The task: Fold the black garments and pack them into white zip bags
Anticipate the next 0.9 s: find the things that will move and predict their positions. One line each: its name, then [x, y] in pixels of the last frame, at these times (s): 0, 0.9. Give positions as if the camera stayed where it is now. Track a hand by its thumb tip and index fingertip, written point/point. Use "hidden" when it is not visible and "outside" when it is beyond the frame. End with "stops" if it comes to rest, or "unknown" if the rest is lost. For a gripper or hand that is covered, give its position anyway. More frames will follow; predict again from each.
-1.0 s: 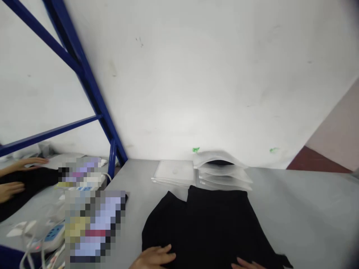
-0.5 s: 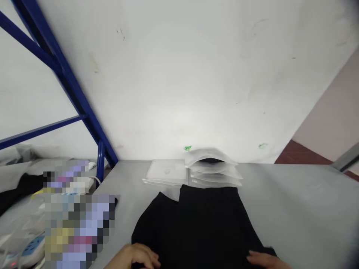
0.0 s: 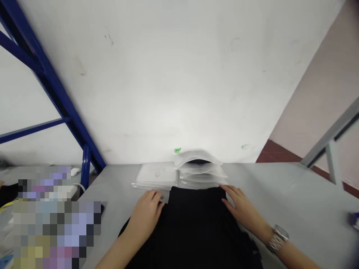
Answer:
black garment: [194, 230] [186, 229]
left hand: [161, 203]/[165, 201] [128, 235]/[124, 236]
right hand: [224, 200]/[218, 190] [236, 238]/[230, 217]

